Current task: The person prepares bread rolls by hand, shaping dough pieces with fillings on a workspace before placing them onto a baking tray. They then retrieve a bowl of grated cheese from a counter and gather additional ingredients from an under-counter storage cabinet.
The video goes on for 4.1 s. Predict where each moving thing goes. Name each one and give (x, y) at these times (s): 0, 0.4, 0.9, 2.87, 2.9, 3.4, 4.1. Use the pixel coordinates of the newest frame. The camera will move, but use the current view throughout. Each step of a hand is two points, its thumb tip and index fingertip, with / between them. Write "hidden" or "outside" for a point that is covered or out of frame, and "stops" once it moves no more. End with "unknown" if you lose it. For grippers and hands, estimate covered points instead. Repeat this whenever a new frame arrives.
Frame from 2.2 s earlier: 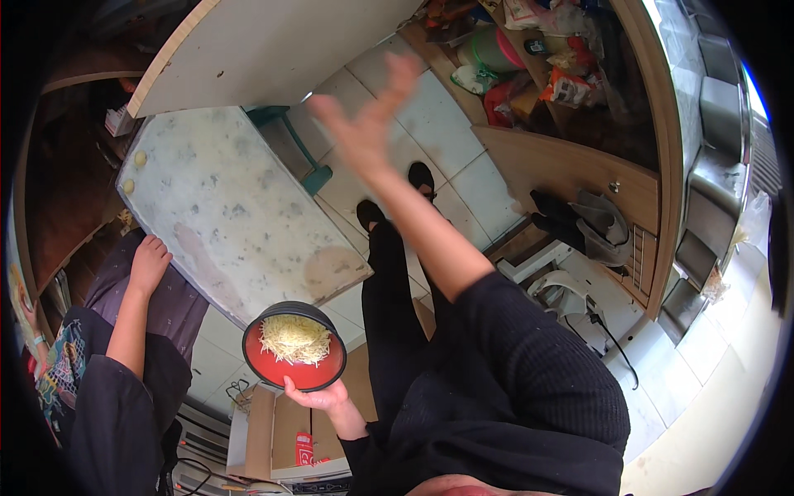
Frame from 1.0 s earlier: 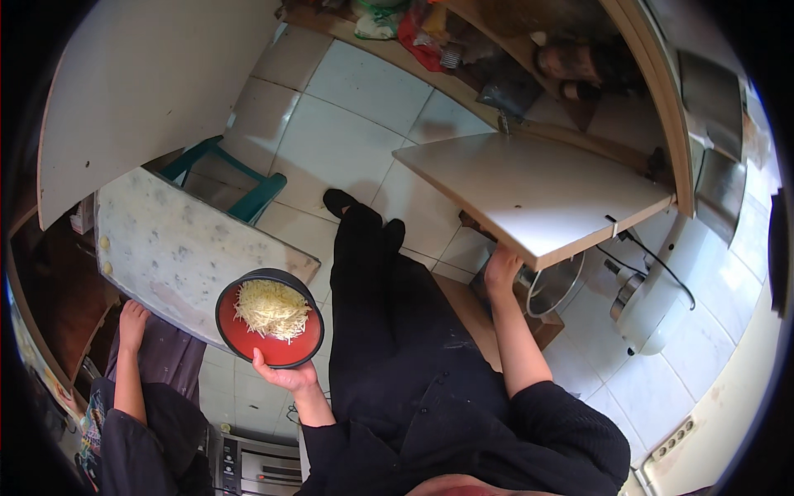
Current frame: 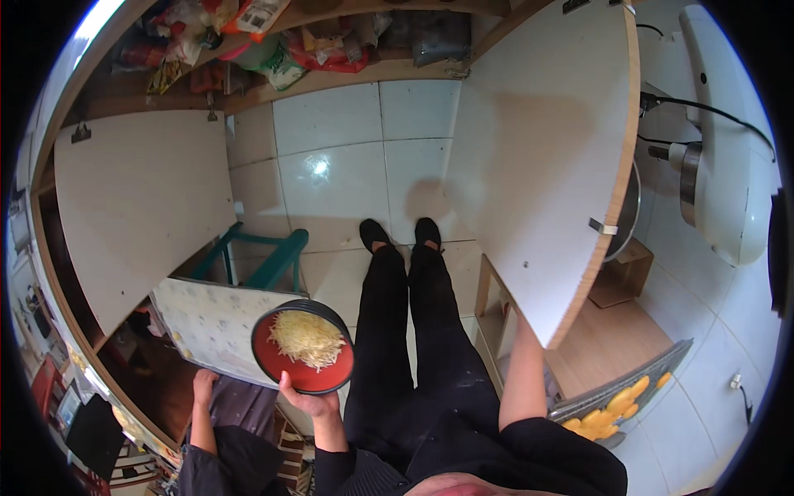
red and black bowl of grated cheese: (303, 347) (308, 336) (332, 338) (232, 311) (233, 313) (234, 324) (232, 327)
wooden cabinet door with white inside and edge clips: (546, 161) (557, 184) (554, 201) (260, 124) stops
red labelled tin can: (139, 57) (139, 57) (139, 57) (134, 67) (138, 67) (174, 31) (137, 30)
left hand: (280, 378)/(283, 349) (290, 359)/(292, 331) (312, 361)/(313, 334) (221, 351)/(236, 329) (222, 353)/(237, 332) (221, 357)/(239, 340) (219, 359)/(236, 342)
right hand: (546, 272)/(537, 259) (597, 280)/(592, 264) (569, 269)/(555, 246) (133, 77)/(130, 54) (132, 77)/(129, 50) (161, 43)/(166, 22) (122, 46)/(132, 16)

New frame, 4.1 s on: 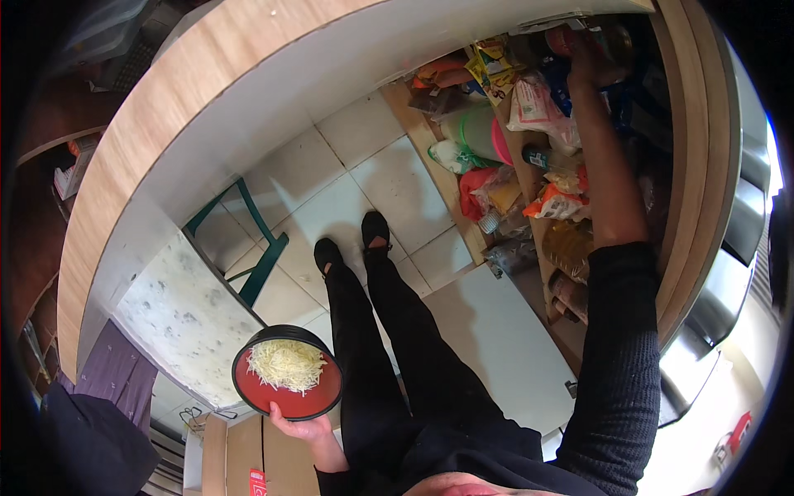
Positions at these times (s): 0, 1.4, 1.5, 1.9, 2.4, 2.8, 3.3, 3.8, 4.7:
red and black bowl of grated cheese: (287, 372) (291, 370) (293, 371) (289, 377) (292, 378) (293, 379) (297, 374) (298, 373) (297, 354)
red labelled tin can: (593, 52) (538, 50) (536, 48) (539, 54) (546, 53) (552, 52) (549, 46) stops
left hand: (267, 406)/(266, 377) (272, 404)/(268, 375) (272, 404)/(269, 374) (272, 411)/(269, 382) (274, 412)/(274, 383) (275, 411)/(274, 382) (276, 408)/(276, 380) (280, 404)/(279, 376) (275, 386)/(275, 356)
right hand: (593, 43)/(612, 34) (557, 14)/(574, 20) (553, 31)/(571, 26) (568, 64)/(565, 39) (551, 63)/(549, 33) (569, 28)/(578, 21) (478, 80)/(492, 45) (499, 64)/(498, 39) (427, 260)/(433, 257)

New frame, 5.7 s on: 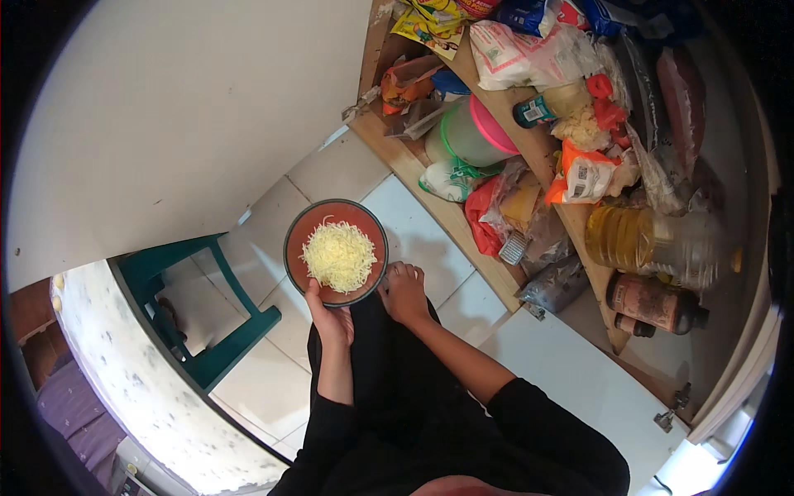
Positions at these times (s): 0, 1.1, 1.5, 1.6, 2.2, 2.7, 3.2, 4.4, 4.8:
red and black bowl of grated cheese: (336, 252) (322, 185) (324, 191) (322, 190) (323, 193) (316, 194) (300, 191) (318, 184) (325, 182)
clear bag of dark red filling: (682, 105) (682, 105) (682, 105) (682, 105) (682, 105) (682, 105) (682, 105) (682, 105) (692, 118)
left hand: (310, 279)/(317, 260) (302, 210)/(295, 195) (304, 215)/(295, 200) (301, 217)/(294, 202) (304, 221)/(298, 204) (299, 221)/(290, 204) (288, 217)/(281, 200) (298, 210)/(287, 193) (304, 206)/(293, 190)
right hand: (384, 284)/(389, 269) (516, 204)/(523, 189) (506, 197)/(515, 178) (505, 189)/(513, 170) (505, 166)/(512, 139) (483, 148)/(511, 128) (500, 223)/(514, 183) (590, 125)/(601, 120) (629, 111)/(659, 102)

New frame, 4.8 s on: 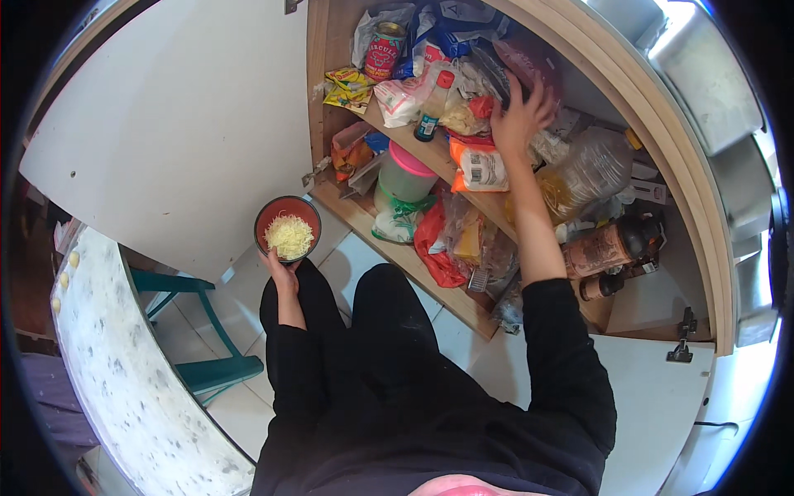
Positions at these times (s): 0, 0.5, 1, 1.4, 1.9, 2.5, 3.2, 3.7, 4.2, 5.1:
clear bag of dark red filling: (530, 68) (565, 85) (558, 95) stops
right hand: (497, 100)/(512, 78) (529, 83)/(548, 70) (458, 83)/(478, 56) (487, 60)/(505, 41) (475, 81)/(473, 77) (452, 80)/(461, 72) (472, 122)/(482, 110) (467, 134)/(480, 120) (480, 137)/(489, 132) (532, 225)/(560, 224)

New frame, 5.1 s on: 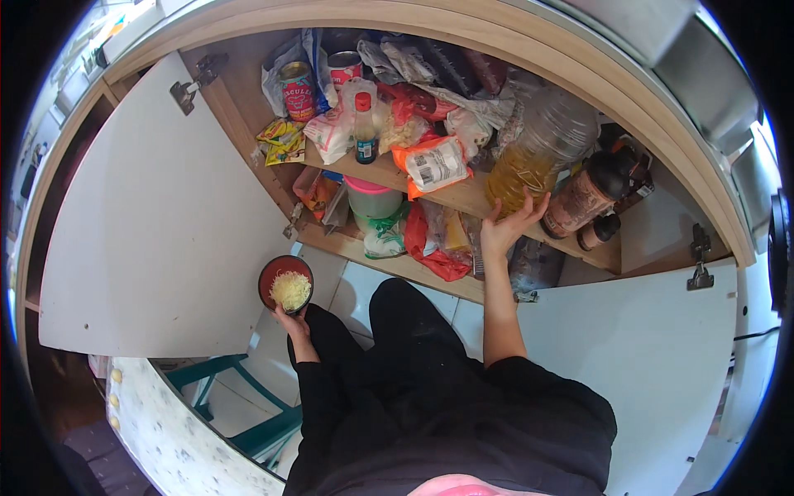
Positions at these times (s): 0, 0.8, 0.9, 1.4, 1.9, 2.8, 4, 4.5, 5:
red and black bowl of grated cheese: (287, 284) (283, 283) (284, 281) (282, 285) (280, 291) (286, 289) (267, 297) (268, 332) (238, 379)
left hand: (277, 303)/(271, 298) (274, 297)/(276, 286) (274, 296)/(276, 284) (269, 302)/(276, 286) (266, 307)/(271, 291) (270, 306)/(275, 292) (257, 323)/(261, 303) (271, 362)/(269, 344) (236, 424)/(242, 398)
right hand: (502, 201)/(529, 190) (543, 257)/(552, 251) (552, 264)/(572, 255) (540, 261)/(572, 243) (535, 253)/(562, 238) (531, 262)/(565, 243) (537, 255)/(566, 242) (556, 270)/(583, 248) (503, 297)/(520, 285)

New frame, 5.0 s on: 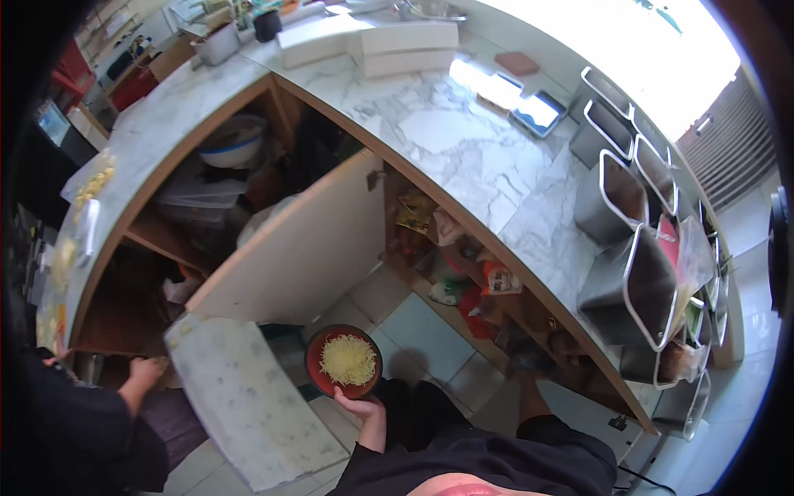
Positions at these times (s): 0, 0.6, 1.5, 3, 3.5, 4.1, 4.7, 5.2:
red and black bowl of grated cheese: (344, 361) (242, 466) (169, 445) (229, 289) (205, 276) (187, 285) (211, 227) (229, 78)
wooden cabinet door with white inside and edge clips: (583, 415) (583, 415) (583, 415) (583, 415) (531, 450) (532, 449) (539, 436) (530, 443)
wooden cabinet door with white inside: (304, 254) (320, 252) (468, 282) (465, 264) (465, 264) (465, 264) (465, 264) hidden
left hand: (335, 388)/(337, 371) outside/(243, 477) (182, 471)/(182, 442) (202, 343)/(223, 298) (191, 322)/(216, 282) (171, 326)/(193, 291) (191, 262)/(212, 237) (209, 98)/(226, 97)
right hand: (511, 369)/(526, 366) (248, 293)/(240, 256) (513, 327)/(507, 308) outside outside outside (575, 446)/(565, 441) (560, 364)/(551, 366)

